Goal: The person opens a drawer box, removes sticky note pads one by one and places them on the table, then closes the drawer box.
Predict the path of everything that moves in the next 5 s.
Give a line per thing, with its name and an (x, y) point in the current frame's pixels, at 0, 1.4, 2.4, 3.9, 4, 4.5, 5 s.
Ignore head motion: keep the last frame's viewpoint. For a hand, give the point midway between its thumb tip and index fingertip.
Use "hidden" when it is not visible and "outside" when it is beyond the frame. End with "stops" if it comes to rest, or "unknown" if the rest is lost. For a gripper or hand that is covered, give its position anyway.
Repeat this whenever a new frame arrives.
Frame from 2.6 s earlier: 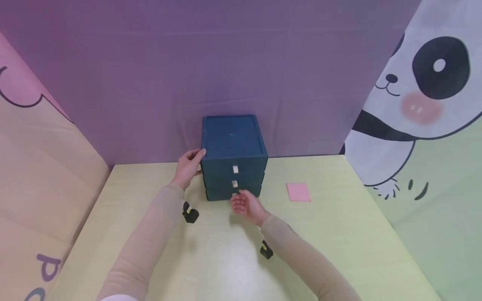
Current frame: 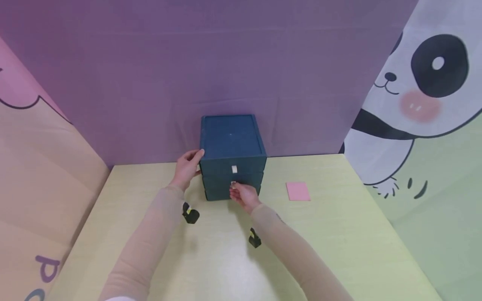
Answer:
dark blue drawer with white pull tab: (233, 181) (234, 184) (233, 187) (233, 198) (233, 198) (234, 200) (234, 202)
right hand: (232, 185) (232, 188) (233, 192) (234, 206) (234, 207) (235, 208) (235, 211)

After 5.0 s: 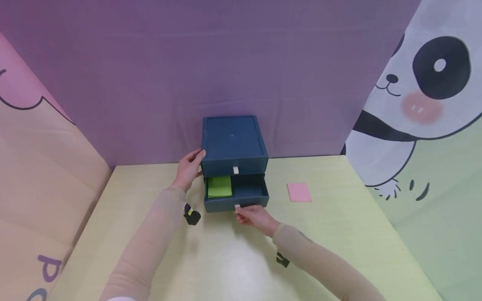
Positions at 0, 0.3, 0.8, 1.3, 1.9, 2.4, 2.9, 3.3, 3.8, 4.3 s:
dark blue drawer with white pull tab: (236, 203) (236, 205) (237, 207) (237, 208) (238, 209) (237, 210) (237, 212) (238, 215) (238, 216) (239, 219)
right hand: (236, 212) (236, 213) (237, 215) (237, 216) (237, 217) (237, 219) (236, 221) (238, 224) (238, 226) (238, 228)

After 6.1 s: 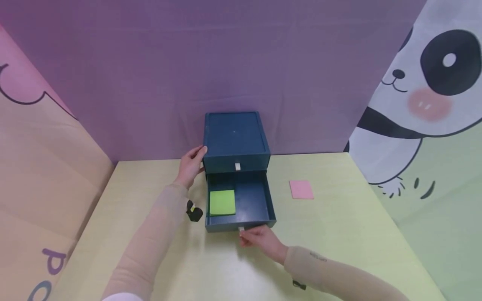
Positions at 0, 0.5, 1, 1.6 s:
right hand: (242, 236) (241, 238) (242, 238) (243, 255)

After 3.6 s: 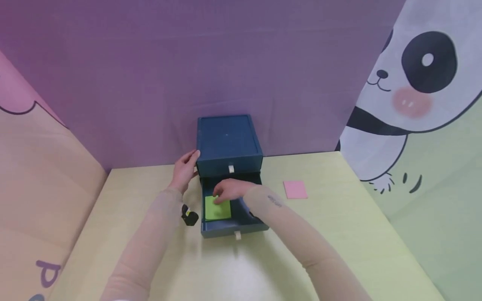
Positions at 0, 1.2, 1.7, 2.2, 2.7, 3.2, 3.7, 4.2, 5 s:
green sticky note pad: (218, 207) (218, 208) (218, 208) (218, 208) (217, 207) (217, 204) (218, 202) (220, 200) (220, 196)
right hand: (215, 200) (222, 203) (223, 205) (223, 203) (228, 202) (224, 196) (225, 194) (225, 191) (226, 188)

